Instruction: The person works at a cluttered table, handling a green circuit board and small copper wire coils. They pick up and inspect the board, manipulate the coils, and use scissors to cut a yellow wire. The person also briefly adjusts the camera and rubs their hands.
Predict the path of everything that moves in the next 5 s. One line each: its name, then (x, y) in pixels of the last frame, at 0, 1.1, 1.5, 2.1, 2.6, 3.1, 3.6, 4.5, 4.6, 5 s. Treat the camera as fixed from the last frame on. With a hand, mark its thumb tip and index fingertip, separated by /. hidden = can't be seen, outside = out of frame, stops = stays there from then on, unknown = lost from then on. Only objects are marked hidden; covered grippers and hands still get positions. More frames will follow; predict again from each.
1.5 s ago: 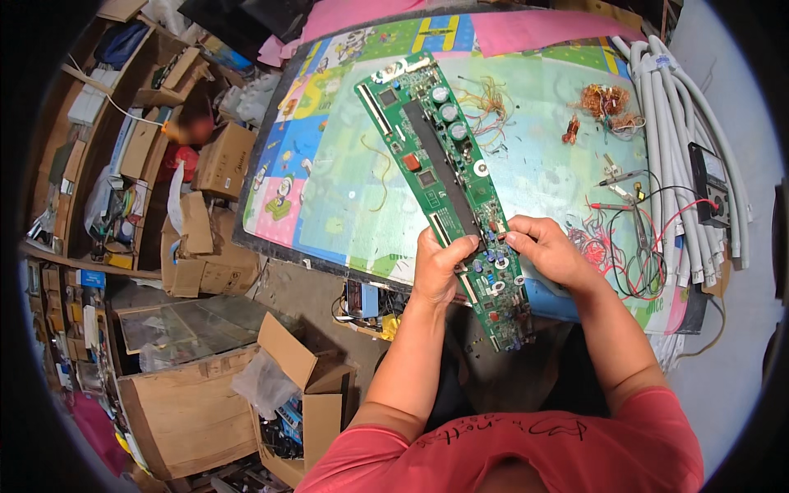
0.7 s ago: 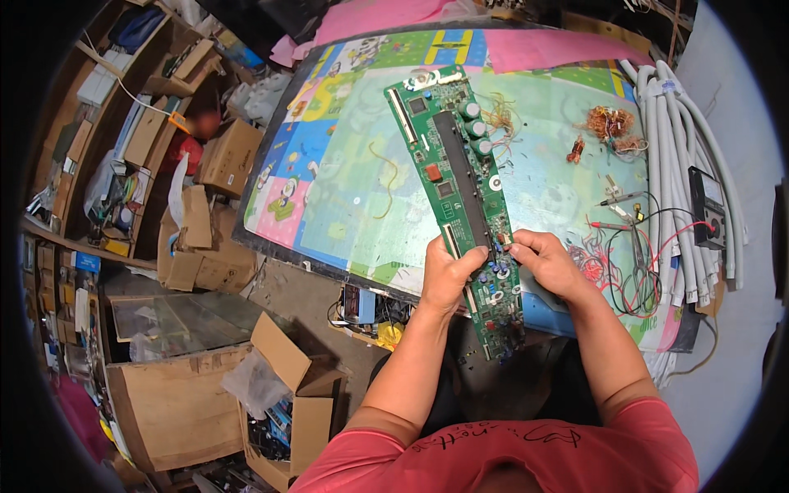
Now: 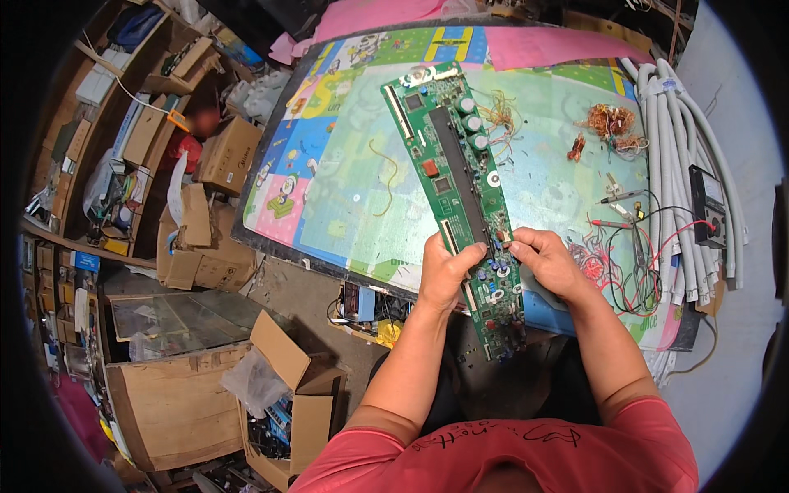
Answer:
long green circuit board: (464, 210) (471, 216) (469, 205) (425, 241) (407, 251) (393, 250) (379, 265) (363, 256) (363, 247) (367, 244)
left hand: (483, 249)/(486, 229) (469, 232)/(472, 211) (488, 227)/(458, 202) (372, 223)/(441, 186) (338, 231)/(409, 181) (323, 228)/(377, 181) (295, 237)/(327, 193) (292, 233)/(323, 211) (288, 233)/(318, 205) (292, 231)/(321, 202)
right hand: (511, 249)/(506, 251) (515, 238)/(502, 241) (508, 240)/(504, 235) (489, 260)/(483, 252) (493, 265)/(486, 261) (491, 273)/(485, 268) (485, 283)/(481, 268) (462, 335)/(464, 272) (470, 329)/(467, 266) (482, 326)/(474, 265)

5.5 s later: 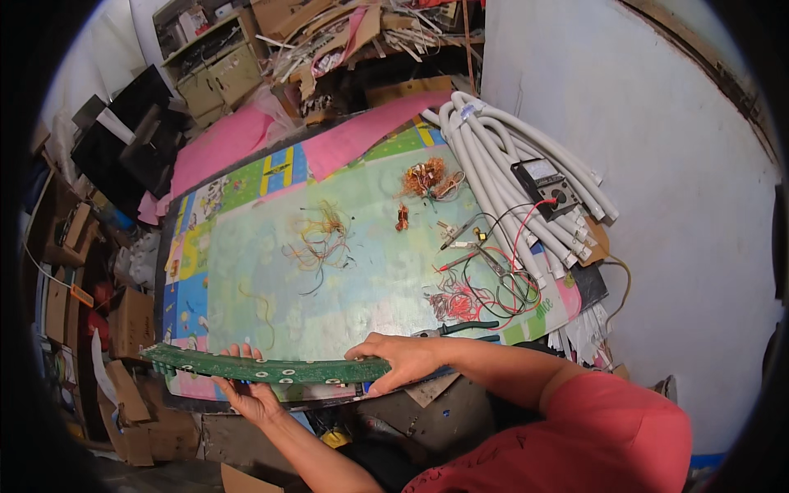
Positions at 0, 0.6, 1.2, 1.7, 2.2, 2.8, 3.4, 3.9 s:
long green circuit board: (265, 370) (265, 370) (266, 372) (276, 378) (290, 395) (383, 342) (603, 181) (611, 173)
left hand: (213, 378)/(224, 351) (218, 377)/(226, 353) (218, 376)/(230, 359) (218, 377)/(235, 352) (212, 393)/(219, 361) (250, 359)/(283, 337) (259, 402)/(280, 393) (260, 396)/(280, 390)
right hand: (377, 395)/(353, 357) (382, 393)/(355, 357) (381, 394)/(358, 359) (387, 401)/(360, 355) (404, 364)/(388, 367) (412, 317)/(389, 317) (520, 217)/(516, 213) (549, 197)/(540, 198)

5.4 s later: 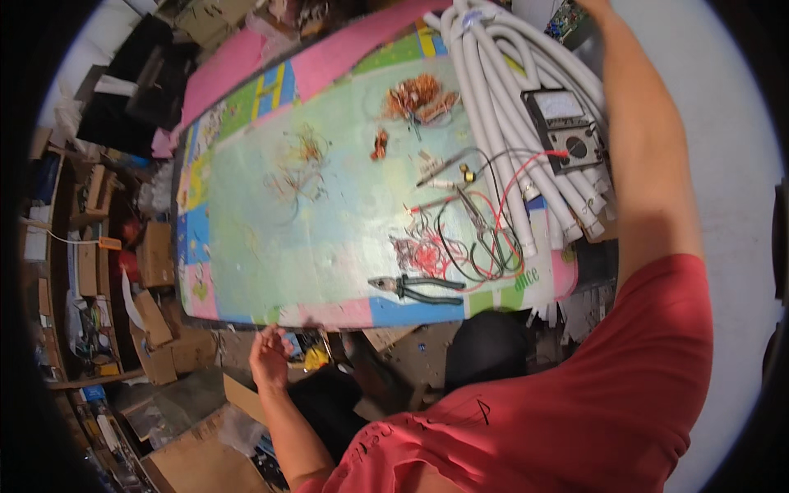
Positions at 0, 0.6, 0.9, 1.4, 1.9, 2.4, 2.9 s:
long green circuit board: (566, 20) (616, 96) stops
left hand: (256, 332)/(273, 326) (256, 343)/(272, 332) (272, 335)/(290, 323) (289, 332)/(299, 325) (389, 340)/(378, 330) (383, 323)/(376, 314) (379, 329)/(372, 320)
right hand: outside (518, 106)/(514, 96) (479, 258)/(473, 247) (516, 281)/(513, 275) (509, 275)/(505, 268) (417, 277)/(413, 269) (403, 312)/(401, 307)

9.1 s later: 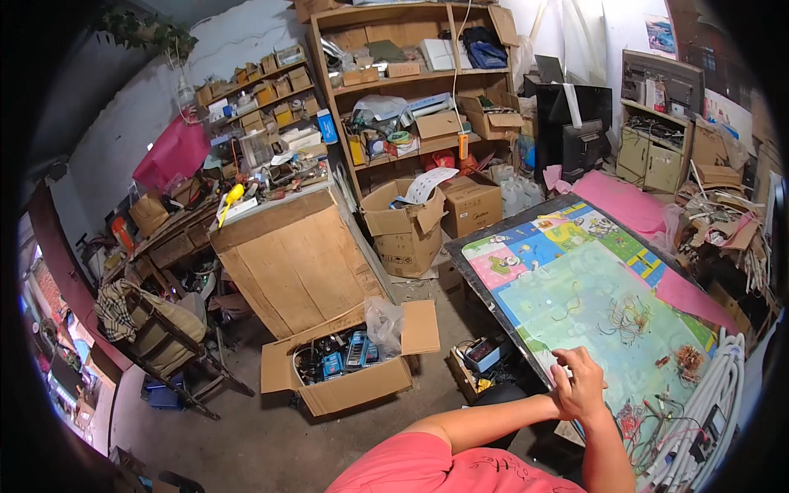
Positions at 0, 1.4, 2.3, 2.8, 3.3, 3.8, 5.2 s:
left hand: (594, 404)/(597, 401) (600, 366)/(614, 372) (597, 367)/(619, 371) (598, 370)/(613, 378) (584, 370)/(604, 385) (611, 396)/(622, 405) (596, 403)/(604, 414)
right hand: (555, 369)/(557, 356) (602, 371)/(600, 360) (577, 374)/(577, 348) (602, 376)/(603, 356) (563, 384)/(583, 364) (605, 404)/(617, 394) (590, 415)/(599, 405)

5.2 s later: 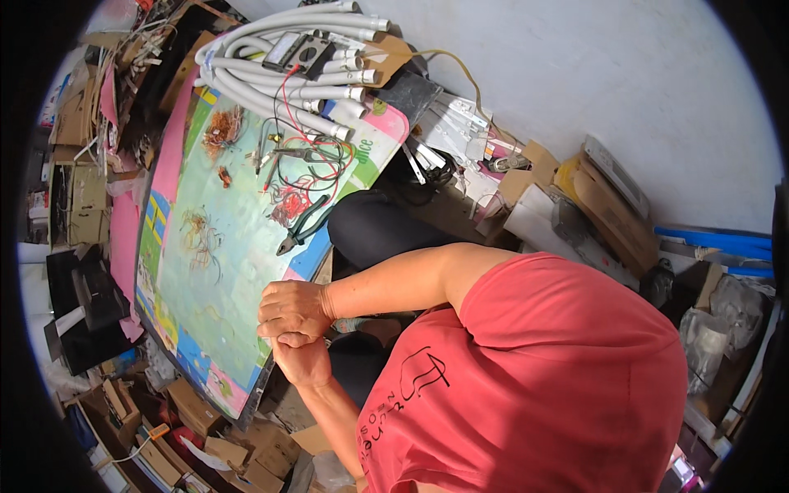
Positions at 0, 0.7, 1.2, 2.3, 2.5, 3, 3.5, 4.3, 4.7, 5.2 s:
left hand: (268, 324)/(277, 298) (269, 325)/(279, 302) (265, 330)/(270, 288) (250, 342)/(263, 290) (251, 342)/(263, 291) (257, 339)/(262, 293) (268, 334)/(265, 307) (282, 327)/(298, 296) (260, 320)/(276, 296) (249, 289)/(260, 274)
right hand: (281, 339)/(267, 332) (264, 319)/(256, 313) (290, 383)/(261, 381) (295, 406)/(263, 400) (288, 404)/(260, 396) (285, 388)/(261, 387) (277, 347)/(256, 346) (296, 314)/(291, 309) (307, 246)/(298, 234) (326, 223)/(309, 211)

